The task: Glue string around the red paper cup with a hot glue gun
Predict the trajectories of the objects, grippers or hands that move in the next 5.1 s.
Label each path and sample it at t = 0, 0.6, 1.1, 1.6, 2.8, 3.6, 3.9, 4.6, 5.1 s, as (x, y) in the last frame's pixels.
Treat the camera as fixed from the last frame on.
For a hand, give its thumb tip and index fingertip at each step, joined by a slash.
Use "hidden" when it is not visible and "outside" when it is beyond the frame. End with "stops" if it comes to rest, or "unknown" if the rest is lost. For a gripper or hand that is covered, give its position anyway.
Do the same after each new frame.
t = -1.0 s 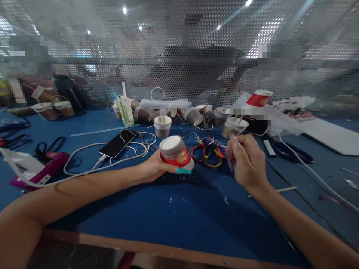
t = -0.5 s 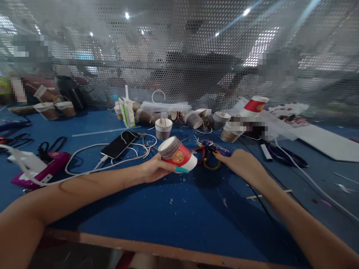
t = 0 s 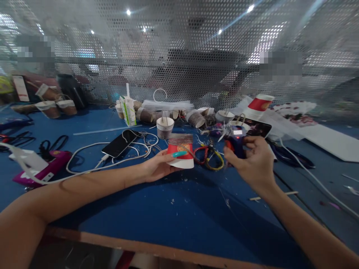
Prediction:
red paper cup wrapped with string: (181, 150) (179, 149) (178, 147) (177, 147) (179, 148) (183, 156) (181, 155) (181, 158) (178, 153)
blue hot glue gun: (234, 140) (231, 143) (231, 143) (234, 141) (219, 149) stops
left hand: (177, 155)/(183, 149) (177, 156)/(183, 149) (177, 155)/(182, 147) (177, 155)/(181, 148) (174, 150)/(185, 152) (182, 166)/(190, 155) (182, 167)/(190, 157) (183, 177)/(191, 161) (183, 167)/(189, 157)
right hand: (222, 145)/(238, 143) (217, 152)/(237, 148) (219, 151)/(238, 147) (223, 150)/(238, 145) (227, 156)/(224, 169) (217, 167)/(214, 176) (225, 149)/(220, 159) (229, 150)/(224, 162) (207, 163)/(205, 170)

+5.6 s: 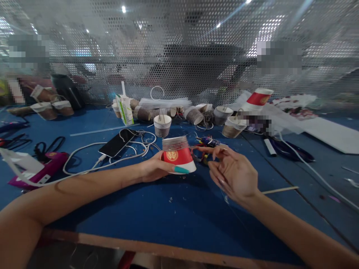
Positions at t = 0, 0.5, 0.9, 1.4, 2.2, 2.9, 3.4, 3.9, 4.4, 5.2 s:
red paper cup wrapped with string: (178, 154) (174, 150) (175, 153) (175, 147) (175, 146) (173, 145) (174, 147) (175, 146) (176, 143) (179, 146)
blue hot glue gun: (214, 145) (214, 145) (214, 145) (228, 137) (226, 143) (229, 140) (229, 137) (214, 144) stops
left hand: (180, 169)/(188, 156) (180, 169)/(185, 153) (184, 174)/(185, 147) (171, 160)/(182, 147) (172, 159)/(183, 141) (169, 157)/(181, 145) (167, 158)/(181, 148) (175, 158)/(182, 147) (172, 150)/(185, 150) (173, 154)/(186, 153)
right hand: (224, 144)/(219, 156) (207, 161)/(205, 171) (205, 151)/(229, 151) (216, 144)/(225, 143) (210, 151)/(236, 149) (215, 149)/(239, 147) (215, 148)/(236, 143) (220, 160)/(219, 151) (223, 153)/(215, 159) (227, 145)/(218, 154)

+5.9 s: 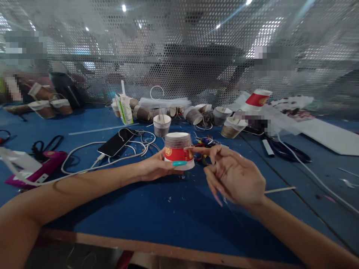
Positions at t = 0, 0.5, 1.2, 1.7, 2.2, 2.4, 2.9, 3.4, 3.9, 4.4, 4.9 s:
red paper cup wrapped with string: (179, 151) (179, 153) (178, 155) (179, 157) (179, 156) (178, 155) (181, 157) (180, 157) (180, 160) (179, 162) (178, 151)
left hand: (176, 166)/(186, 149) (174, 169)/(187, 153) (169, 166)/(189, 155) (168, 166)/(189, 155) (168, 167)/(189, 157) (168, 165)/(188, 157) (175, 169)/(189, 157) (175, 170)/(189, 159) (166, 170)/(187, 163) (166, 172)/(187, 163) (180, 164)/(184, 151)
right hand: (228, 148)/(216, 158) (232, 141)/(223, 156) (234, 150)/(220, 157) (233, 152)/(221, 159) (234, 151)/(222, 165) (224, 144)/(219, 160) (227, 157)/(215, 174) (240, 152)/(225, 173) (244, 152)/(230, 168) (237, 156)/(221, 173) (237, 160)/(225, 178)

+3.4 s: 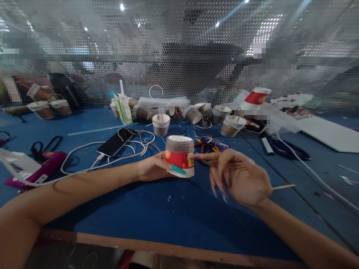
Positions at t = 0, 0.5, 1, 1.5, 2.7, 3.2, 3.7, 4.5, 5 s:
red paper cup wrapped with string: (179, 155) (179, 159) (178, 160) (177, 149) (171, 147) (174, 150) (176, 150) (173, 150) (174, 148)
blue hot glue gun: (218, 146) (218, 146) (218, 146) (218, 146) (218, 146) (218, 146) (218, 146) (219, 145) (227, 136)
left hand: (174, 169)/(188, 158) (165, 169)/(187, 161) (165, 171)/(187, 162) (180, 162)/(183, 150) (177, 158)/(180, 148) (171, 163)/(183, 153) (171, 160)/(185, 153) (175, 158)/(180, 149) (168, 153)/(179, 151)
right hand: (239, 150)/(224, 171) (242, 150)/(229, 166) (236, 154)/(219, 171) (236, 158)/(224, 176) (204, 169)/(197, 179) (204, 172)/(200, 183) (206, 167)/(202, 176) (214, 148)/(224, 155) (213, 145)/(239, 143)

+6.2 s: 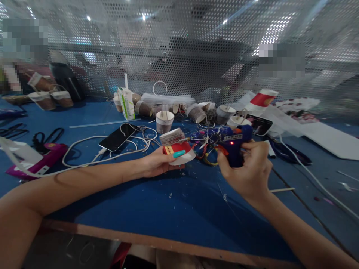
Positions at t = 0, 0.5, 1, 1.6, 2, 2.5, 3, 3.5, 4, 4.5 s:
red paper cup wrapped with string: (177, 146) (176, 145) (179, 150) (180, 152) (180, 151) (180, 152) (181, 153) (183, 155) (176, 146) (177, 148)
blue hot glue gun: (232, 139) (237, 134) (224, 148) stops
left hand: (178, 157)/(184, 146) (180, 155)/(181, 146) (183, 161)/(187, 151) (184, 165)/(190, 153) (186, 165)/(190, 153) (185, 164)/(189, 154) (185, 165)/(190, 155) (186, 167)/(192, 156) (184, 155)/(182, 147) (183, 165)/(171, 135)
right hand: (217, 150)/(236, 148) (221, 143)/(238, 140) (229, 158)/(223, 156) (239, 143)/(228, 157) (238, 140)/(228, 154) (236, 140)/(230, 154) (241, 144)/(229, 158) (235, 151)/(222, 167) (256, 137)/(249, 143) (244, 134)/(238, 144)

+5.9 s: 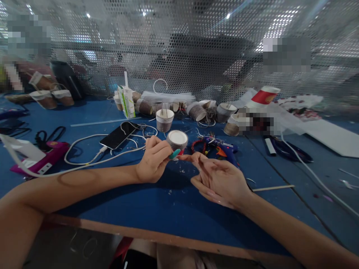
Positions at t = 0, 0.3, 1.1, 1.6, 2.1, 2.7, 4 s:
bundle of gray-brown string: (210, 113) (210, 113) (210, 113) (210, 113) (210, 113) (210, 113) (206, 95)
left hand: (172, 152)/(171, 160) (175, 158)/(174, 164) (172, 132)/(162, 143) (154, 116)/(153, 123) (159, 132)/(156, 137) (158, 131)/(156, 137) (210, 101)/(213, 83)
right hand: (206, 156)/(200, 162) (204, 156)/(198, 163) (215, 145)/(213, 155) (217, 142)/(231, 145) unknown

